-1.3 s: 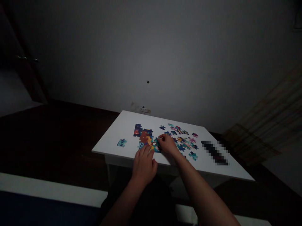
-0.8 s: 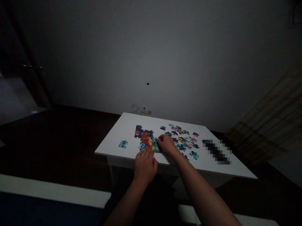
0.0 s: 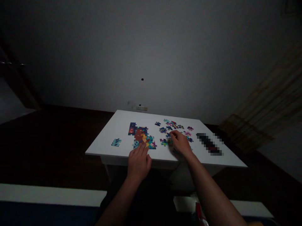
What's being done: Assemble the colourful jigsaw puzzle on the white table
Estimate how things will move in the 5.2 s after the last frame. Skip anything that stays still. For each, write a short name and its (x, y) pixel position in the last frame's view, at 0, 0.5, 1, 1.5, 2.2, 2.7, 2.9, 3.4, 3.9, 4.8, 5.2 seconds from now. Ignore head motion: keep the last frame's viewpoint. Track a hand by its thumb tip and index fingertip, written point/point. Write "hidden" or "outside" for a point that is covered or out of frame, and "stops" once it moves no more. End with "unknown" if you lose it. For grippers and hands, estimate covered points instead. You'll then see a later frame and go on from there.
right hand: (172, 134)/(169, 134) (192, 146)/(189, 146) stops

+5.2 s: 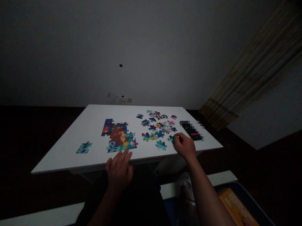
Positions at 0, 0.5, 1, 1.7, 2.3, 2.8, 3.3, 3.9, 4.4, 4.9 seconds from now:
right hand: (176, 137)/(174, 137) (176, 137)/(174, 137) (176, 137)/(174, 137) (176, 137)/(174, 138) (177, 138)/(174, 138) (177, 138)/(174, 138) (176, 138)/(174, 138) (172, 136)/(171, 134) (168, 128)/(164, 122) (168, 126)/(167, 123)

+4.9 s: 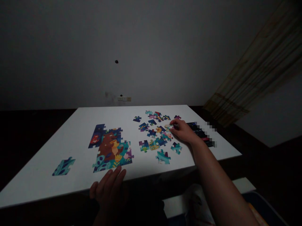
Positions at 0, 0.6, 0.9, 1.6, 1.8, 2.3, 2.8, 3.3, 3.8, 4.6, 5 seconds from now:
right hand: (171, 130)/(170, 125) (173, 124)/(171, 122) (171, 126)/(170, 126) (168, 130)/(170, 130) (174, 121)/(174, 123) (174, 126)/(172, 127) (176, 127)/(172, 125) (187, 124)/(180, 120) (182, 128)/(176, 127) (182, 127)/(176, 127) (150, 131)/(143, 127)

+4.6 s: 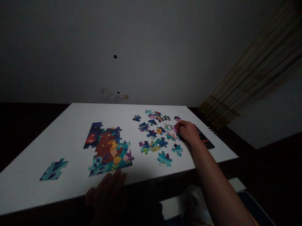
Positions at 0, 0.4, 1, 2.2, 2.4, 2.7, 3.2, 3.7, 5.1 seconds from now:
dark blue jigsaw piece: (143, 126) (143, 126) (147, 118) (142, 119) stops
left hand: (120, 182)/(124, 175) (121, 186)/(125, 176) (122, 188)/(128, 178) (121, 188)/(126, 178) (121, 188)/(126, 179) (121, 188)/(127, 179) (122, 186)/(126, 178) (121, 183)/(124, 177) (119, 181)/(124, 175)
right hand: (182, 128)/(176, 128) (151, 131)/(143, 127) (148, 119)/(147, 118) (145, 131)/(146, 128) (145, 132)/(146, 129) (148, 127)/(146, 127) (183, 132)/(181, 130) (196, 138)/(195, 137) (196, 139)/(191, 139)

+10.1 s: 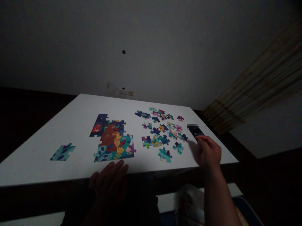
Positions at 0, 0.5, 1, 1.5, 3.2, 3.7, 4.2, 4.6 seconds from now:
left hand: (122, 173)/(126, 167) (122, 173)/(126, 168) (123, 173)/(126, 168) (121, 174)/(126, 168) (124, 177)/(127, 169) (124, 177)/(128, 169) (123, 179)/(128, 169) (123, 181)/(127, 171)

